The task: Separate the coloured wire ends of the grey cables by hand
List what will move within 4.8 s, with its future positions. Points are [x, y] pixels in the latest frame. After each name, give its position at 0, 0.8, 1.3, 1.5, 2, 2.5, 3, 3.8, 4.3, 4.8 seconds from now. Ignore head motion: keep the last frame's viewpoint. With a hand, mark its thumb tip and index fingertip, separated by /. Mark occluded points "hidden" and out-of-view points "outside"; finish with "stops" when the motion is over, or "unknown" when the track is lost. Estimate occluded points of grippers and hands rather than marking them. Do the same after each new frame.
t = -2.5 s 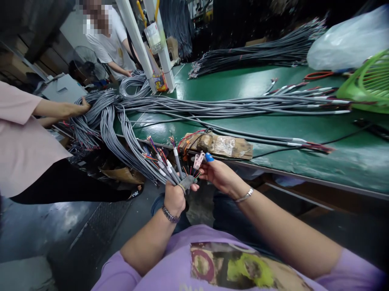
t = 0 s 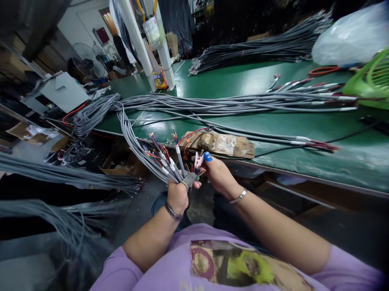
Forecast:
left hand: [196, 172]/[194, 179] [191, 175]/[190, 182] [195, 171]/[193, 177] [193, 173]/[192, 180] [198, 187]/[198, 192] [194, 182]/[195, 188] [195, 183]/[195, 191] [191, 179]/[191, 183] [197, 173]/[196, 177] [197, 174]/[196, 179]
right hand: [205, 153]/[198, 164] [202, 154]/[197, 160] [202, 155]/[196, 161] [206, 158]/[196, 167] [193, 180]/[196, 184] [191, 178]/[194, 182] [191, 179]/[193, 182] [208, 156]/[201, 167] [207, 152]/[196, 163] [209, 149]/[196, 160]

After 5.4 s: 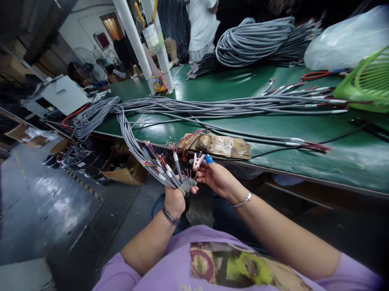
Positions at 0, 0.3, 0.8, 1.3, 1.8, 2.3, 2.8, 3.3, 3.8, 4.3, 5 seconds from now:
left hand: [193, 179]/[192, 184] [193, 177]/[193, 181] [195, 186]/[193, 194] [194, 187]/[193, 191] [197, 187]/[195, 193] [195, 188]/[193, 193] [195, 189]/[194, 195] [197, 190]/[193, 198] [194, 189]/[193, 195] [193, 187]/[193, 195] [192, 188]/[189, 195]
right hand: [203, 155]/[196, 164] [199, 164]/[194, 174] [195, 185]/[198, 187] [198, 179]/[199, 182] [198, 183]/[198, 181] [193, 184]/[198, 188] [195, 185]/[197, 185] [191, 183]/[195, 186] [193, 182]/[195, 187] [191, 184]/[195, 187] [192, 181]/[193, 185]

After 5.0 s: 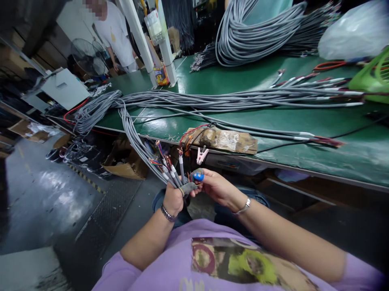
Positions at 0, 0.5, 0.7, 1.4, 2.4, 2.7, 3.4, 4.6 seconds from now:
left hand: [195, 182]/[192, 189] [196, 183]/[194, 191] [195, 181]/[194, 190] [196, 183]/[193, 185] [200, 166]/[197, 174] [200, 168]/[198, 176] [194, 170]/[194, 177] [199, 182]/[198, 186]
right hand: [195, 175]/[196, 179] [195, 180]/[198, 182] [197, 179]/[201, 184] [201, 169]/[199, 181] [206, 147]/[196, 157] [206, 146]/[197, 158] [208, 149]/[200, 158] [199, 176]/[199, 178]

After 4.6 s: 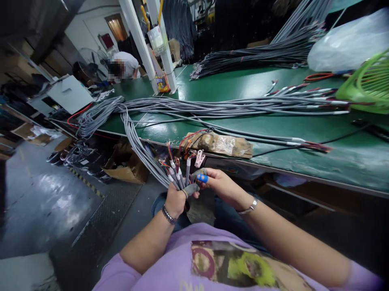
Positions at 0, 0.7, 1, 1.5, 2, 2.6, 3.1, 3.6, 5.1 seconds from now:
bunch of grey cables with coloured wire ends: [147, 162] [146, 161] [147, 160] [148, 158] [147, 159] [147, 158] [148, 158] [147, 159] [133, 172]
left hand: [197, 184]/[197, 189] [194, 179]/[194, 186] [194, 176]/[193, 180] [198, 170]/[196, 175] [195, 175]/[193, 179] [193, 168]/[191, 172] [194, 170]/[194, 176] [195, 169]/[195, 173] [183, 210]/[191, 204]
right hand: [198, 178]/[197, 181] [196, 178]/[200, 182] [204, 156]/[199, 164] [204, 150]/[197, 158] [206, 149]/[197, 159] [201, 152]/[199, 159] [201, 153]/[198, 156] [201, 152]/[198, 156] [200, 200]/[195, 196]

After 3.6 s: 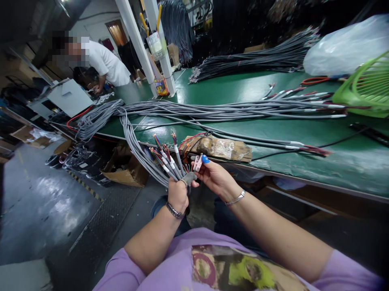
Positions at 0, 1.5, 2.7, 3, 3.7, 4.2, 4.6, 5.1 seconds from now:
bunch of grey cables with coloured wire ends: [146, 162] [131, 176] [131, 166] [133, 167] [140, 167] [140, 169] [138, 167] [138, 166]
left hand: [194, 173]/[193, 177] [182, 216]/[190, 210] [181, 189]/[185, 195] [182, 192]/[181, 201] [186, 193]/[185, 204] [193, 200]/[190, 212] [187, 194]/[186, 208] [187, 194]/[188, 208]
right hand: [200, 156]/[196, 160] [199, 205]/[194, 200] [178, 224]/[186, 227] [189, 197]/[190, 198] [188, 188]/[194, 194] [186, 189]/[189, 193] [188, 191]/[189, 193] [188, 193]/[192, 194]

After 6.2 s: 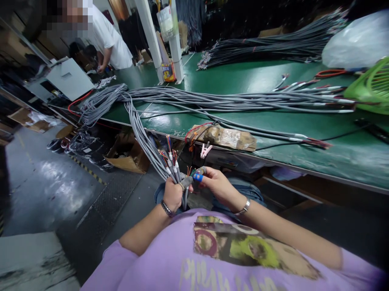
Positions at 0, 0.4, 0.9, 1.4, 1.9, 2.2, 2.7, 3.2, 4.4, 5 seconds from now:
left hand: [191, 176]/[190, 186] [189, 173]/[187, 184] [192, 175]/[189, 187] [190, 173]/[187, 183] [193, 175]/[190, 187] [192, 173]/[188, 181] [202, 163]/[196, 166] [202, 165]/[197, 167] [203, 163]/[197, 167] [205, 165]/[198, 171]
right hand: [194, 176]/[197, 178] [195, 182]/[199, 186] [193, 175]/[197, 178] [197, 178]/[199, 181] [195, 170]/[198, 165] [211, 158]/[211, 160] [209, 144]/[201, 151] stops

